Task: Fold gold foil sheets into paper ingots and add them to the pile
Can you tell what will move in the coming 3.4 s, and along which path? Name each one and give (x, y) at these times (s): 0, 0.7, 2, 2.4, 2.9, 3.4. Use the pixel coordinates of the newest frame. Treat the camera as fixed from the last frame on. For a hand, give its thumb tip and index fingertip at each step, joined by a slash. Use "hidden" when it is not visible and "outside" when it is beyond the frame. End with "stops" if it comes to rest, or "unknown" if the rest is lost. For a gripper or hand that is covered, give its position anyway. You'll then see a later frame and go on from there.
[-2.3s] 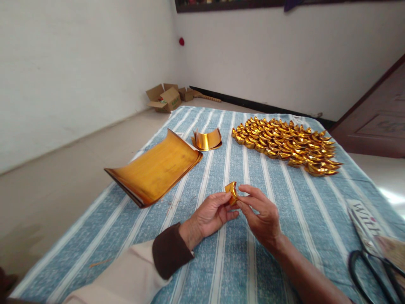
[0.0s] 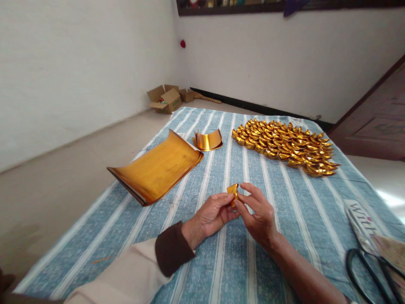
gold foil paper ingot: (233, 193) (227, 193) (221, 191) (218, 189) (217, 187) (220, 180)
left hand: (235, 196)/(237, 196) (232, 195)/(233, 195) (227, 191)/(227, 192) (222, 187)/(223, 189) (221, 186)/(222, 188) (216, 182)/(219, 183)
right hand: (240, 201)/(233, 196) (235, 199)/(233, 198) (227, 195)/(228, 196) (226, 195)/(232, 187) (227, 193)/(227, 190) (229, 186)/(226, 190)

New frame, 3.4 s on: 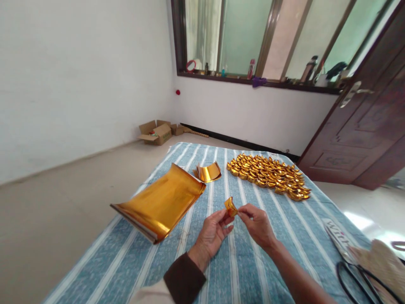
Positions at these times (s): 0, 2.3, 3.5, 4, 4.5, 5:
gold foil paper ingot: (231, 207) (227, 168) stops
small gold foil sheet with white back: hidden hidden (209, 174) (225, 196) (262, 247) (247, 238)
left hand: (226, 210)/(228, 211) (231, 214)/(234, 220) (233, 216)/(235, 221) (233, 216)/(234, 219) (236, 213)/(239, 218) (227, 207)/(231, 215)
right hand: (239, 212)/(235, 216) (232, 169)/(231, 173) (216, 179)/(216, 182) (240, 197)/(241, 203) (278, 238)/(271, 237) (258, 227)/(256, 229)

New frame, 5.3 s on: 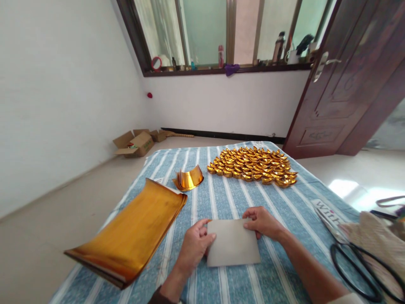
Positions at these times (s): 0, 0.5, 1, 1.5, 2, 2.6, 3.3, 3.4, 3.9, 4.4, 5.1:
small gold foil sheet with white back: (232, 242) (236, 238) (233, 239) (231, 239) (232, 229) (233, 228) (231, 228) stops
left hand: (217, 233)/(215, 222) (214, 237)/(220, 230) (237, 271)/(230, 241) (228, 264)/(229, 245) (223, 240)/(226, 243) (221, 237)/(224, 223) (245, 265)/(243, 236) stops
right hand: (244, 226)/(243, 223) (248, 221)/(242, 211) (243, 239)/(242, 235) (246, 260)/(237, 244) unknown

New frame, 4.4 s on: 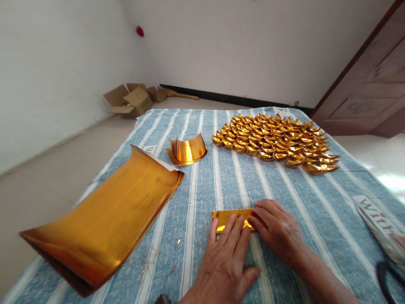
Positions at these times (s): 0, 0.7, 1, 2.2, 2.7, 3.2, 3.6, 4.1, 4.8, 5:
left hand: (251, 265)/(251, 230) (252, 266)/(251, 228) (252, 266)/(251, 229) (251, 264)/(249, 230) (253, 266)/(252, 231) (253, 267)/(250, 230) (254, 269)/(253, 228) (248, 281)/(247, 234) (208, 262)/(215, 236) (204, 258)/(210, 235)
right hand: (254, 214)/(251, 217) (252, 215)/(252, 220) (253, 215)/(253, 220) (255, 226)/(253, 225) (265, 223)/(258, 223) (282, 219)/(276, 223) (252, 222)/(241, 213) (250, 221)/(242, 203) stops

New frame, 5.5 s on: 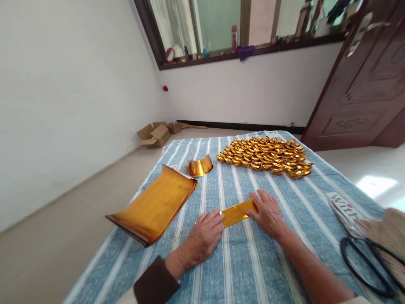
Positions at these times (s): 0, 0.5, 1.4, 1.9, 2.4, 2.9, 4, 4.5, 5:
small gold foil sheet with white back: (236, 214) (243, 213) (244, 209) (244, 207) stops
left hand: (218, 234)/(226, 230) (230, 231)/(236, 226) (231, 223)/(234, 224) (231, 220)/(232, 224) (228, 216)/(229, 221) stops
right hand: (249, 208)/(250, 194) (247, 214)/(248, 220) (239, 224)/(241, 230) (240, 222)/(240, 229) (241, 215)/(242, 222) (240, 211)/(244, 218) stops

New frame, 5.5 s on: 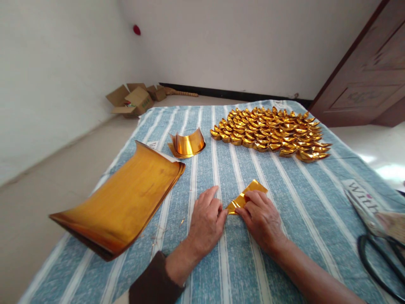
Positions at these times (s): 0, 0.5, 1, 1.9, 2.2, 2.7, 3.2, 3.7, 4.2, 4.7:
left hand: (223, 208)/(223, 213) (228, 209)/(234, 207) (224, 209)/(234, 206) (225, 210)/(236, 207) (225, 210)/(236, 207) (225, 210)/(235, 206) (223, 211)/(235, 206) (230, 210)/(235, 204) (224, 212)/(234, 203) (217, 212)/(231, 203)
right hand: (239, 205)/(242, 213) (240, 205)/(243, 212) (241, 207)/(245, 212) (235, 209)/(245, 211) (235, 209)/(244, 211) (237, 208)/(244, 210) (251, 209)/(254, 210) stops

